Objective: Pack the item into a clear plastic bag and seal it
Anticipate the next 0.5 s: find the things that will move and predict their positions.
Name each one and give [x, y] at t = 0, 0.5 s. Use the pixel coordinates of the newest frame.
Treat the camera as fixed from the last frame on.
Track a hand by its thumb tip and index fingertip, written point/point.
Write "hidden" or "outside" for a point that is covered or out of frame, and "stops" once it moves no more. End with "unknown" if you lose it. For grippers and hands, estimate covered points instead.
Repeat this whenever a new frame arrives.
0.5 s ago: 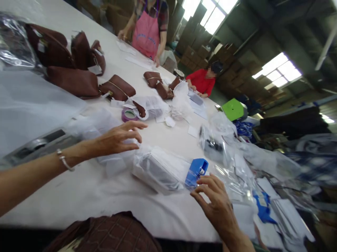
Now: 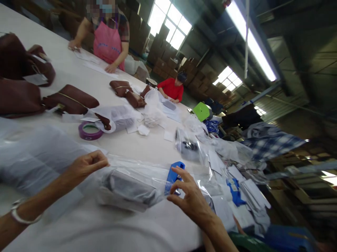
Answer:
wrapped handbag in clear plastic bag: [131, 188] [143, 186]
left hand: [111, 161]/[106, 165] [119, 168]/[120, 174]
right hand: [168, 197]/[171, 195] [162, 199]/[164, 175]

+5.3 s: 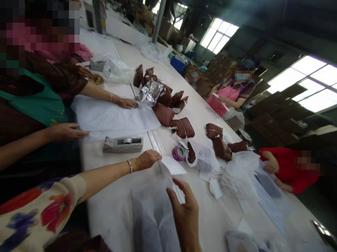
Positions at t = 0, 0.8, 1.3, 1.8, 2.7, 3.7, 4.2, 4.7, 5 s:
white and brown cardboard sheet: [173, 166] [157, 205] [162, 208] [160, 189] [161, 167] [159, 150] [175, 160] [197, 174] [215, 186]
thin stack of white cardboard sheets: [173, 167] [162, 205] [168, 205] [162, 194] [158, 179] [160, 157] [160, 159] [160, 162] [161, 157]
left hand: [159, 155]/[161, 157] [163, 156]/[159, 178] [169, 167]/[173, 182] [159, 153]/[157, 160] unknown
right hand: [172, 189]/[175, 180] [179, 189]/[171, 199] [184, 215]/[171, 207] [177, 180]/[170, 182] [173, 161]/[170, 167] [148, 160]/[149, 159] unknown

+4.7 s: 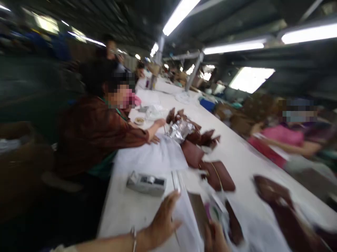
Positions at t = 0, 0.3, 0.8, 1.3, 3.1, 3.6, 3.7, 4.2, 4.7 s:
white and brown cardboard sheet: outside outside outside outside [190, 240] outside outside outside outside
thin stack of white cardboard sheets: [184, 217] [186, 209] stops
left hand: [182, 207]/[181, 188] outside outside outside unknown

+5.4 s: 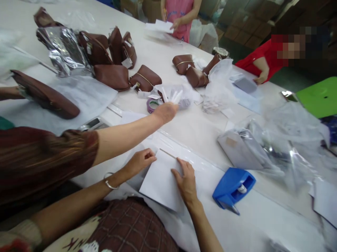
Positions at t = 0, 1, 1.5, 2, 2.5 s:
white and brown cardboard sheet: [162, 181] [166, 186] [167, 181] [172, 182] [170, 182]
left hand: [155, 158]/[153, 158] [158, 159]/[151, 165] [159, 160]/[154, 165] [159, 183]/[166, 177] [157, 180]/[165, 175]
right hand: [175, 168]/[178, 159] [197, 195]/[196, 189] [162, 192]/[165, 177] [166, 193]/[167, 180] [167, 183]/[170, 171]

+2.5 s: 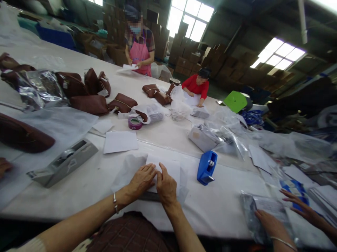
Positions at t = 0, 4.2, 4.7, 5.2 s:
empty clear plastic bag: hidden [245, 121] [213, 136] [166, 160]
right hand: [160, 174]/[159, 166] [245, 120]/[243, 124] unknown

